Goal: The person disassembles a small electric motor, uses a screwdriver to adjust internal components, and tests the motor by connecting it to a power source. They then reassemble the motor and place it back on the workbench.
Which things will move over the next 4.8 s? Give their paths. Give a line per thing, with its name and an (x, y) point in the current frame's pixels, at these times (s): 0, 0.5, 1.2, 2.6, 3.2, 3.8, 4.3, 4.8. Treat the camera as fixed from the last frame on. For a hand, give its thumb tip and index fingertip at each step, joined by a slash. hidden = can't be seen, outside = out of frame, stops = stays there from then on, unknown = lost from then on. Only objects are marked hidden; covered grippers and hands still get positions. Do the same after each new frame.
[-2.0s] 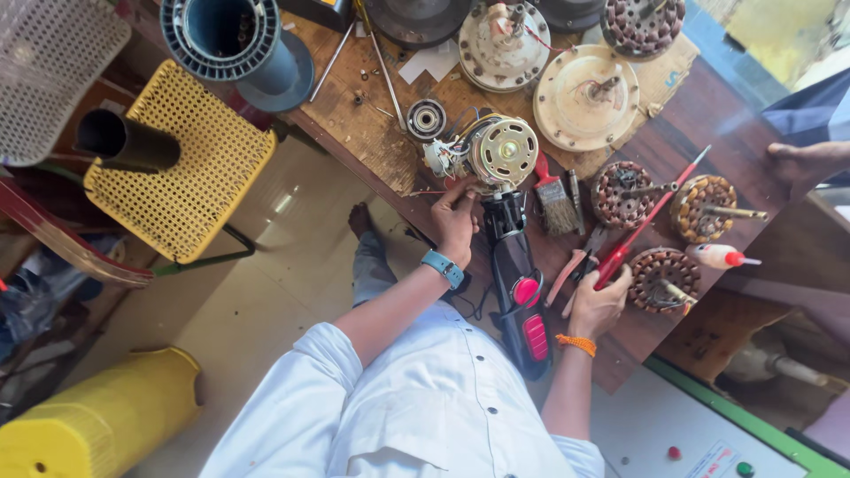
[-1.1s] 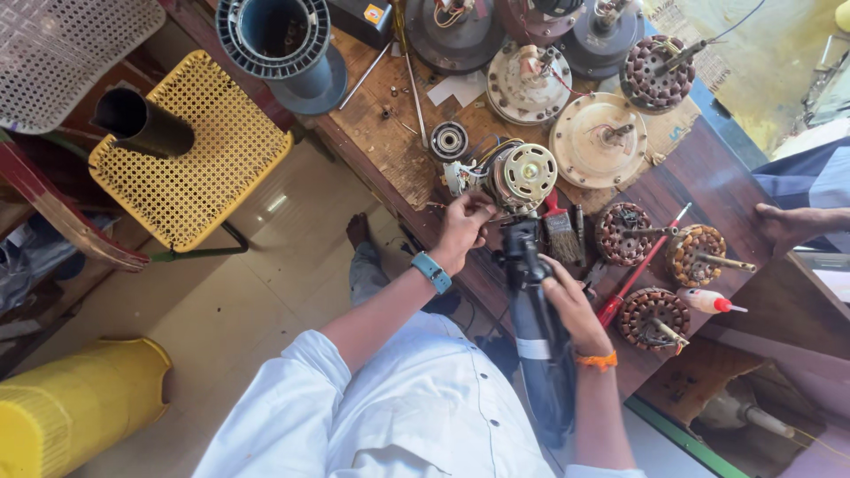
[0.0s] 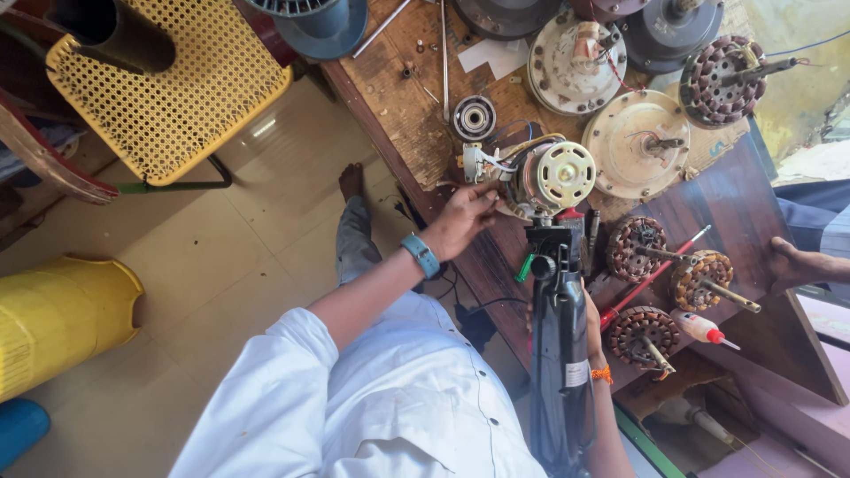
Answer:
fan motor with black stand: (558, 268) (567, 272) (574, 263) (552, 252) (545, 250) (541, 253) (537, 256) (537, 264)
left hand: (495, 195)/(507, 185) (507, 191)/(510, 198) (529, 189)/(529, 184) (514, 188)/(508, 174) (511, 183)/(514, 179) (524, 183)/(495, 160) (520, 181)/(487, 155) (520, 184)/(492, 165)
right hand: (580, 285)/(543, 289) (576, 289)/(561, 283) (585, 273)/(568, 275) (574, 259)/(552, 256) (570, 260)/(556, 253) (562, 255)/(542, 254) (561, 263)/(547, 257) (589, 331)/(616, 334)

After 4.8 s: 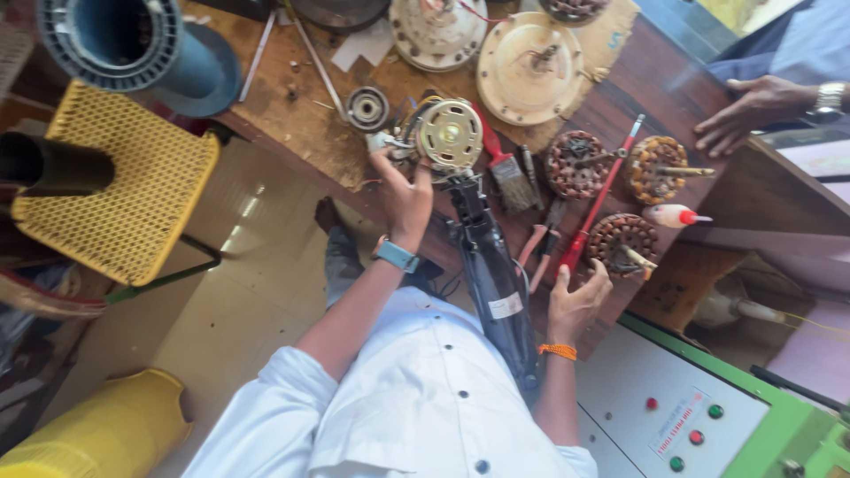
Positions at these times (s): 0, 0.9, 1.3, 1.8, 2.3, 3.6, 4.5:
fan motor with black stand: (475, 223) (477, 213) (482, 204) (482, 206) (482, 206) (482, 204) (477, 216)
long red screwdriver: (595, 206) (607, 191) (616, 181) (599, 177) (512, 201) (513, 167) (498, 184)

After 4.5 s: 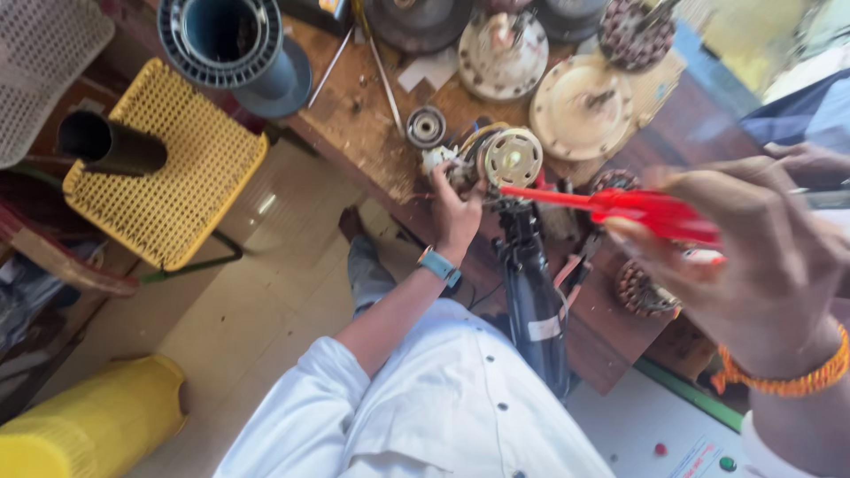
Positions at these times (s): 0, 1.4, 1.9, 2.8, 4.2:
fan motor with black stand: (522, 239) (508, 201) (505, 200) (506, 207) (506, 200)
long red screwdriver: (611, 206) (564, 205) (547, 214) (583, 196) (563, 206)
left hand: (484, 182)/(455, 164) (473, 163)/(477, 167) (472, 163)/(473, 162) (479, 164)/(477, 160) (478, 161)/(477, 159)
right hand: (606, 237)/(645, 192) (570, 231)/(567, 194) (590, 244)/(584, 207) (565, 211)/(575, 174) (573, 228)/(580, 201)

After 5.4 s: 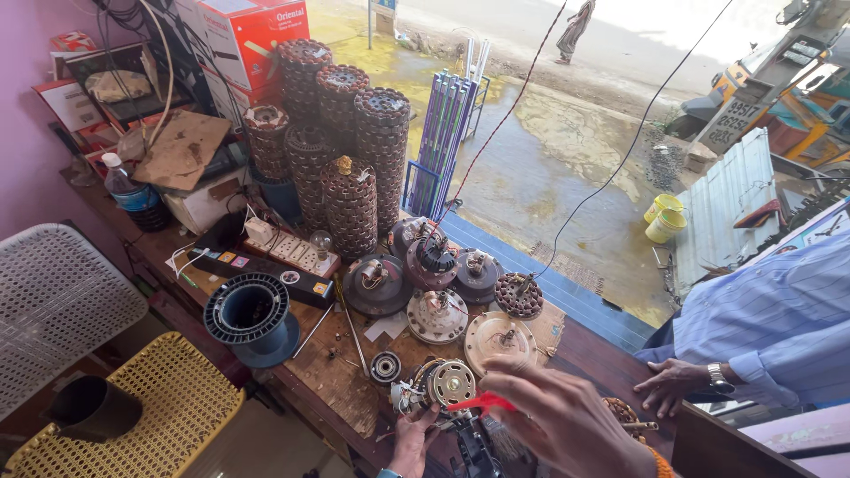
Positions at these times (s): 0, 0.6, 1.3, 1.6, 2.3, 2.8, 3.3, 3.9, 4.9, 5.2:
fan motor with black stand: (469, 433) (466, 431) (465, 430) (467, 423) (475, 436) (485, 470) (488, 475) (494, 473) stops
long red screwdriver: (483, 401) (479, 411) (486, 396) (482, 393) (471, 408) (499, 413) (498, 419) (503, 422) (498, 434) (500, 429)
left hand: (440, 403)/(437, 402) (439, 402)/(439, 399) (440, 403)/(441, 397) (443, 399)/(441, 391) (442, 407)/(442, 400) (447, 424)/(448, 419) (450, 428)/(446, 424) (454, 421)/(456, 423) stops
right hand: (498, 415)/(492, 390) (496, 429)/(488, 401) (490, 407)/(491, 385) (492, 409)/(491, 380) (498, 422)/(488, 396) (514, 449)/(513, 408) (514, 449)/(511, 410) (524, 448)/(521, 413) (527, 460)/(527, 427) (531, 459)/(534, 424)

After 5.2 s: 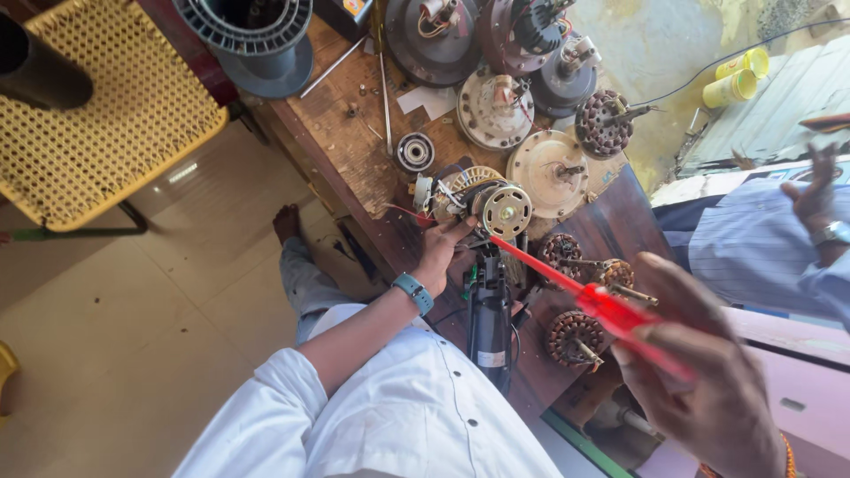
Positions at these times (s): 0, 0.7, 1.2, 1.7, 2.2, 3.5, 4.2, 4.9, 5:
fan motor with black stand: (491, 278) (490, 276) (486, 279) (487, 276) (469, 282) (438, 282) (444, 272) stops
long red screwdriver: (590, 296) (582, 302) (579, 300) (626, 203) (585, 200) (596, 221) (660, 320) (633, 321) (631, 326)
left hand: (472, 220)/(471, 229) (461, 213)/(460, 215) (532, 181)/(519, 167) (520, 172)/(510, 176) (523, 193)/(507, 204) (517, 205)/(502, 210) (502, 171)/(485, 175) (504, 177)/(488, 180) (503, 179)/(488, 180)
right hand: (612, 338)/(651, 318) (583, 335)/(635, 310) (568, 340)/(602, 316) (737, 205)/(656, 186) (714, 277)/(709, 282) (679, 292)/(624, 279) (830, 416)/(755, 387) (775, 409)/(715, 387) (770, 414)/(716, 393)

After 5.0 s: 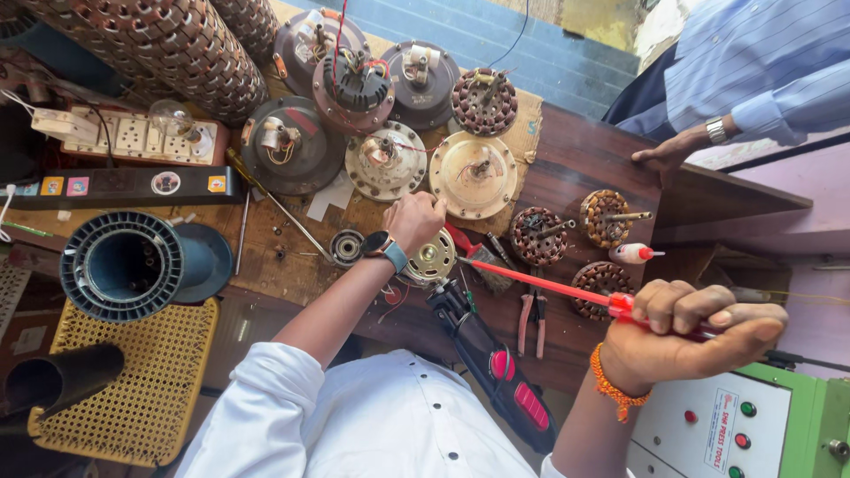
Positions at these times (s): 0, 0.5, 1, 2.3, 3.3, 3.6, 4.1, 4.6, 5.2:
long red screwdriver: (604, 301) (559, 279) (516, 259) (533, 286) (586, 254) (594, 258) (582, 240) (490, 192) (461, 195)
left hand: (444, 201)/(434, 206) (444, 201)/(437, 208) (453, 209)/(441, 223) (446, 247)/(421, 205) (451, 263)/(439, 219) (451, 262)/(449, 240) (450, 265)/(448, 241) (448, 262)/(438, 219) (453, 256)/(444, 236)
right hand: (776, 329)/(723, 322) (698, 326)/(622, 273) (692, 349)/(623, 321) (658, 361)/(621, 340) (747, 285)/(670, 269) (769, 289)/(674, 273) (716, 243)/(660, 245) (605, 234)/(538, 190) (560, 238)/(543, 251)

